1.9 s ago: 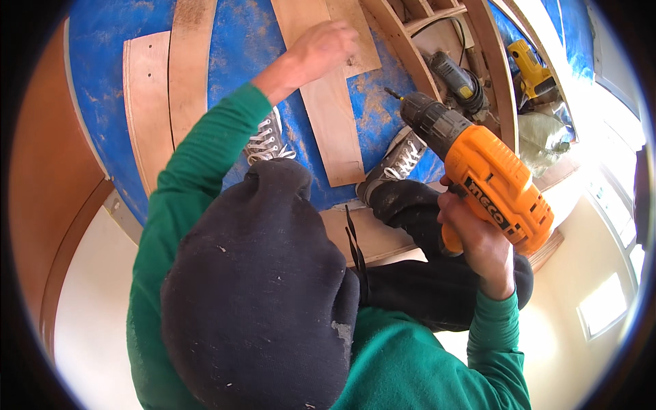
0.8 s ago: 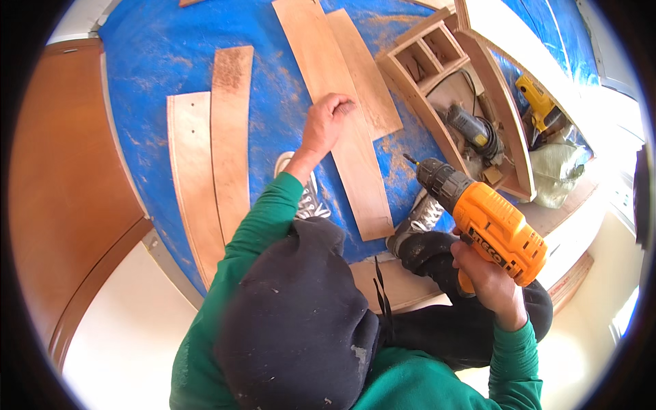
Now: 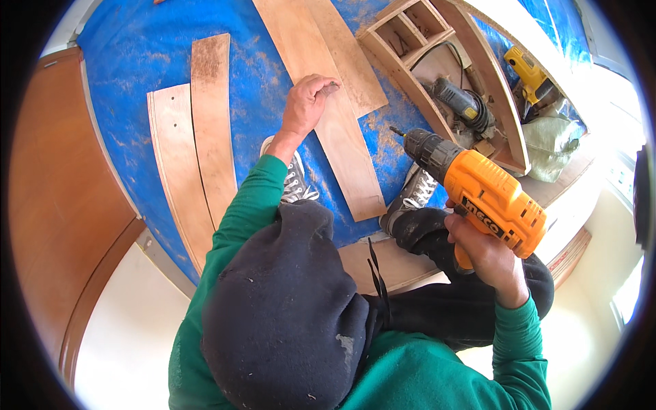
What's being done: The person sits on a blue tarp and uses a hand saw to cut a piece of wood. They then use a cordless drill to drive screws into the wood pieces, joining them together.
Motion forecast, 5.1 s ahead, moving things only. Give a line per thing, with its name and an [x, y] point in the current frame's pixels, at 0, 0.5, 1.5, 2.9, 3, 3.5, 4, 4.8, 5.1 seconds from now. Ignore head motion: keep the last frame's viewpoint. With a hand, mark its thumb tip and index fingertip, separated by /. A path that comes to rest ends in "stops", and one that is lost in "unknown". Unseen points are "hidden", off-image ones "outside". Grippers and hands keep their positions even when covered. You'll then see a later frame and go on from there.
orange cordless drill: [482, 189] [418, 126] [393, 95] [388, 93] [385, 94] [381, 93] [378, 94] [421, 135] [406, 147]
left hand: [323, 88]/[336, 83] [334, 90]/[342, 84] [341, 91]/[349, 83] [351, 96]/[347, 80] [352, 94]/[348, 83] [351, 91]/[348, 83] [351, 89]/[349, 84] [321, 114]/[303, 93] [256, 133]/[226, 120]
right hand: [450, 221]/[450, 205] [402, 162]/[401, 152] [392, 129]/[392, 116] [395, 119]/[391, 103] [392, 120]/[389, 105] [389, 118]/[384, 97] [386, 117]/[382, 98] [409, 153]/[414, 134] [418, 154]/[422, 135]

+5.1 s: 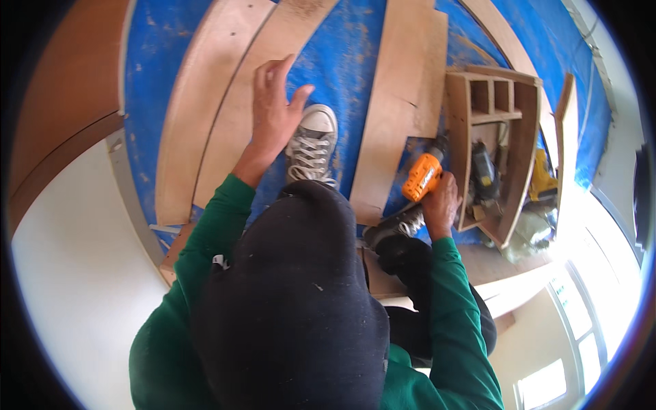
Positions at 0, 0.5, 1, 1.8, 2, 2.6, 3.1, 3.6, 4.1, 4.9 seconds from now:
long plywood plank with screws: [394, 97] [394, 93] [420, 92] [508, 62] [509, 101] [422, 70] [378, 46] [320, 64] [286, 80] [279, 88]
long plywood plank with a dark stained end: [241, 97] [262, 78] [278, 96] [218, 69] [178, 48] [377, 49] [395, 40] [410, 34] [371, 46] [352, 64]
small metal screw: [412, 104] [411, 101] [446, 84] hidden hidden [460, 64] [424, 40] [339, 61] [277, 77] [270, 81]
left hand: [311, 89]/[292, 58] [271, 110]/[226, 79] [286, 107]/[268, 92] [354, 56]/[358, 53] [319, 50]/[333, 42] [348, 52]/[355, 51] [361, 66]/[371, 55] [267, 42]/[299, 35] [264, 37]/[294, 36] [259, 40]/[299, 41]
right hand: [427, 187]/[440, 174] [361, 152]/[409, 139] [393, 153]/[414, 138] [447, 227]/[485, 163] [446, 239]/[485, 170] [394, 162]/[445, 123] [360, 149]/[412, 102] [332, 148]/[369, 109] [348, 153]/[380, 158] [337, 193]/[374, 161]

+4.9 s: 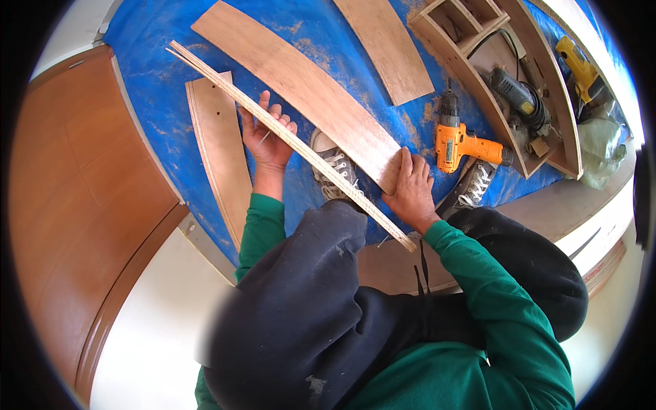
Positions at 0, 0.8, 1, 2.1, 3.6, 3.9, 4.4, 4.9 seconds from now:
long plywood plank with screws: [282, 133] [275, 120] [293, 113] [294, 83] [298, 70] [297, 110] [298, 126] [319, 120]
long plywood plank with a dark stained end: [308, 87] [345, 72] [354, 88] [340, 89] hidden hidden [324, 104] hidden
small metal screw: [265, 136] [261, 126] [283, 101] [277, 47] [310, 54] [285, 82] [265, 91] [286, 76]
left hand: [239, 110]/[267, 91] [227, 101]/[255, 79] [247, 85]/[268, 73] [244, 37]/[262, 39] outside [181, 27]/[184, 37] [163, 41]/[160, 47] [379, 183]/[420, 142]
right hand: [388, 194]/[407, 148] [425, 127]/[420, 144] [405, 134]/[397, 154] [402, 182]/[401, 177] [406, 191]/[410, 177] [426, 181]/[427, 166] [419, 174]/[424, 159] [417, 169]/[422, 156]

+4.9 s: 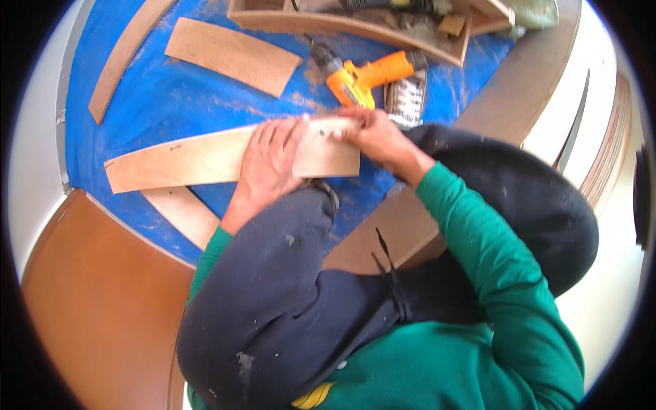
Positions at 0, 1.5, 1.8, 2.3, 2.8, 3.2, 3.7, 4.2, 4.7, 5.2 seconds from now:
long plywood plank with screws: [220, 157] [226, 171] [228, 171] [226, 167] [229, 164] [239, 158] [236, 158] stops
long plywood plank with a dark stained end: hidden [220, 139] [223, 138] [218, 138] [221, 138] [233, 135] stops
small metal screw: [175, 148] [181, 168] [182, 168] [180, 164] [181, 164] [189, 160] stops
left hand: [307, 169]/[309, 114] [296, 168]/[306, 126] [296, 169]/[305, 126] [294, 166]/[305, 123] [295, 170]/[306, 122] [300, 169]/[304, 119] unknown
right hand: [333, 134]/[342, 116] [351, 135]/[351, 117] [351, 135]/[352, 117] [351, 135]/[351, 116] [349, 133]/[350, 116] [343, 135]/[344, 119] [345, 133]/[344, 131] [349, 130]/[344, 132] [341, 116]/[330, 114] [339, 114]/[330, 115]

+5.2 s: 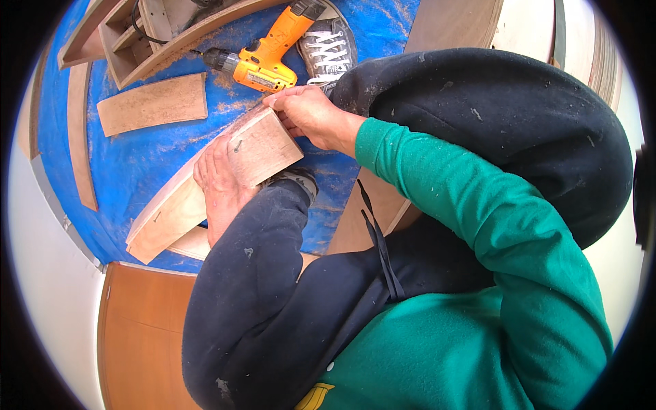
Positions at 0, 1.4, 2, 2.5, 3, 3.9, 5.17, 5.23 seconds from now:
orange cordless drill: [265, 64] [265, 64] [265, 64] [265, 64] [265, 64] [275, 55] [307, 126] [311, 121]
long plywood plank with screws: [190, 195] [188, 193] [193, 194] [190, 197] [193, 197] [194, 190] [196, 171] [196, 171]
small metal screw: [157, 216] [156, 216] [158, 216] [158, 213] [160, 213] [166, 200] [176, 169] [176, 170]
right hand: [267, 102]/[261, 106] [268, 106]/[261, 105] [272, 106]/[264, 104] [273, 101]/[268, 103] [268, 117]/[271, 107] [301, 82]/[268, 58] [326, 160]/[303, 140] [333, 157]/[312, 139]

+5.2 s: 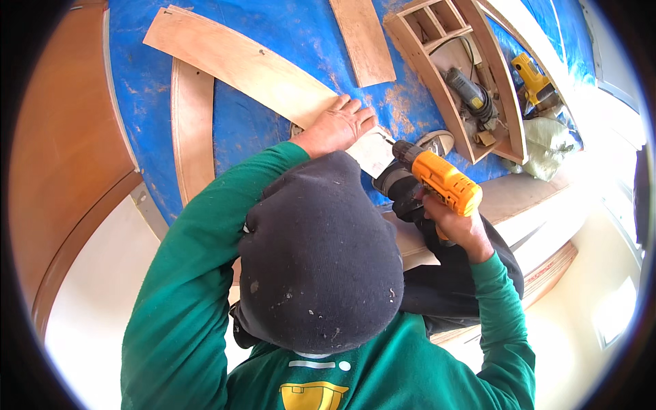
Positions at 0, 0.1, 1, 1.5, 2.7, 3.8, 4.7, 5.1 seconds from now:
orange cordless drill: [441, 179] [442, 179] [431, 164] [427, 169] [419, 168] [460, 180] [424, 188] [432, 178]
long plywood plank with screws: [261, 74] [262, 74] [261, 74] [261, 71] [267, 71] [261, 84] [304, 83] [297, 98]
long plywood plank with a dark stained end: hidden hidden hidden hidden hidden [280, 64] [304, 67] [314, 68]
small metal screw: [261, 51] [262, 52] [262, 53] [264, 50] [271, 48] [256, 66] [323, 81] [310, 94]
left hand: [349, 138]/[373, 117] [354, 133]/[372, 118] [353, 134]/[372, 119] [350, 138]/[375, 117] [350, 146]/[379, 119] [200, 24]/[157, 12] outside outside
right hand: [425, 197]/[419, 178] [426, 199]/[420, 182] [421, 185]/[426, 169] [416, 195]/[429, 174] [422, 176]/[433, 161] [436, 192]/[438, 182] [404, 200]/[404, 180] [410, 184]/[412, 168]

